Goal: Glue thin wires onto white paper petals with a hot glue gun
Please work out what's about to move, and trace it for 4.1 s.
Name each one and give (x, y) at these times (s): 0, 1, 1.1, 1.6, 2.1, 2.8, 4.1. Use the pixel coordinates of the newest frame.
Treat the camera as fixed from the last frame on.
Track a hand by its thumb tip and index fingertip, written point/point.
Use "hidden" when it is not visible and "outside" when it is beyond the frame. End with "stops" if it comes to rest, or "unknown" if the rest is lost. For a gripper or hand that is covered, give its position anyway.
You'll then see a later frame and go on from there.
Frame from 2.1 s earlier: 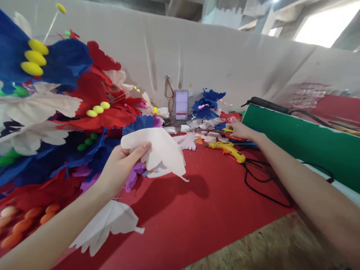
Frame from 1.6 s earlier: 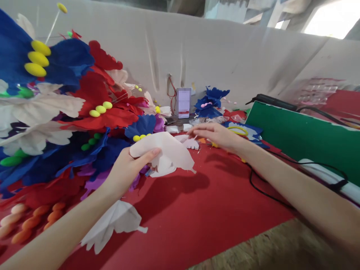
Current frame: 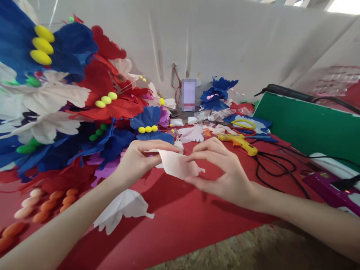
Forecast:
white paper petal: (179, 165) (177, 197) (178, 198) stops
left hand: (172, 156)/(178, 157) (146, 175)/(171, 183) (145, 168)/(164, 169) (159, 159)/(154, 166) (160, 155)/(154, 163) (165, 155)/(157, 165) (164, 152)/(156, 162)
right hand: (186, 176)/(184, 166) (190, 192)/(189, 195) (188, 185)/(187, 187) (175, 150)/(178, 149) (172, 147)/(174, 146) (182, 162)/(180, 161) (175, 141)/(177, 142)

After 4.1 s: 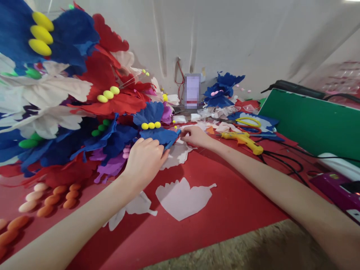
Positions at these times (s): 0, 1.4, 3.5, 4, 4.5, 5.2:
white paper petal: (183, 199) (183, 199) (183, 199) (183, 199) (183, 199) (191, 202)
thin wire: hidden hidden hidden hidden (190, 76) (209, 154)
right hand: (178, 138)/(180, 139) (189, 114)/(191, 110) (205, 124)/(205, 121) (206, 123)/(205, 120) (190, 75)/(187, 74) (215, 154)/(213, 157)

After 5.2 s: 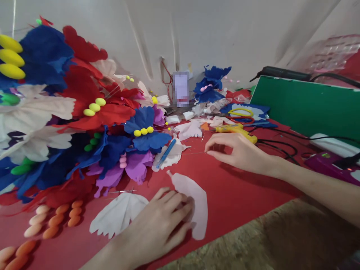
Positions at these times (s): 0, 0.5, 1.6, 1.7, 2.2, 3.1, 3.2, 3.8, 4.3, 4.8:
white paper petal: (192, 201) (189, 211) (182, 211) stops
thin wire: (204, 153) (212, 177) (203, 201) (204, 201) (203, 200) (199, 204) (199, 198) (198, 186) (197, 184) (196, 170)
left hand: (190, 221)/(195, 212) (182, 214)/(191, 207) (183, 233)/(190, 210) (185, 242)/(191, 211) (183, 243)/(193, 218) (185, 237)/(192, 211) (184, 220)/(189, 202) (198, 186)/(198, 193) (198, 186)/(198, 192) (193, 180)/(190, 187)
right hand: (209, 152)/(207, 155) (219, 168)/(220, 172) (210, 187)/(209, 193) (210, 187)/(209, 194) (209, 190)/(208, 194) (203, 196)/(205, 201) (204, 191)/(206, 196) (200, 180)/(199, 185) (198, 184)/(199, 188) (235, 112)/(235, 111)

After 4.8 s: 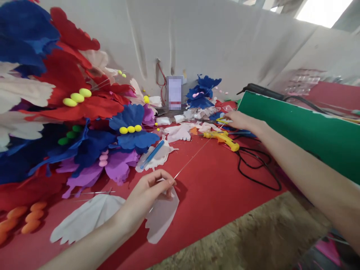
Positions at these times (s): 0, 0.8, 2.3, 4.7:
thin wire: (180, 172) (182, 178) (167, 169) (162, 183)
red-handled scissors: hidden (232, 124) (211, 192) (225, 128)
yellow-handled scissors: (223, 121) (231, 110) hidden (222, 123)
left hand: (176, 181)/(173, 189) (178, 186)/(174, 192) (170, 170)/(167, 175) (170, 170)/(168, 179)
right hand: (222, 120)/(222, 119) (227, 118)/(223, 106) (201, 190)/(189, 198) unknown

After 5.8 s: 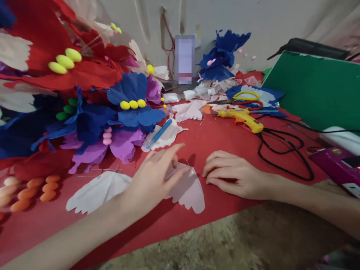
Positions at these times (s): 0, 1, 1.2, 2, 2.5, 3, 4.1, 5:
thin wire: (191, 172) (195, 186) (193, 186) (191, 185) (191, 187) (194, 186) stops
left hand: (188, 169)/(187, 151) (198, 204)/(189, 169) (200, 207)/(188, 167) (202, 205)/(185, 159) (202, 208)/(188, 159) (203, 205)/(193, 158) (199, 204)/(193, 157) (201, 209)/(192, 168)
right hand: (209, 180)/(208, 187) (210, 198)/(195, 193) (209, 204)/(192, 192) (208, 190)/(194, 182) stops

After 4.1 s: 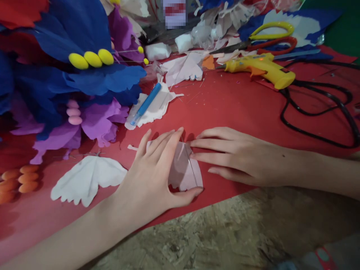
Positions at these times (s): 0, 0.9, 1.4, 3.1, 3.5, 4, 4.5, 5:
yellow hot glue gun: (262, 70) (262, 70) (262, 70) hidden (242, 90) (239, 120) stops
left hand: (197, 185)/(188, 131) (199, 191)/(188, 145) (198, 189)/(188, 143) (199, 192)/(186, 142) (199, 192)/(186, 139) (198, 188)/(186, 138) (202, 193)/(190, 139) (199, 185)/(187, 141)

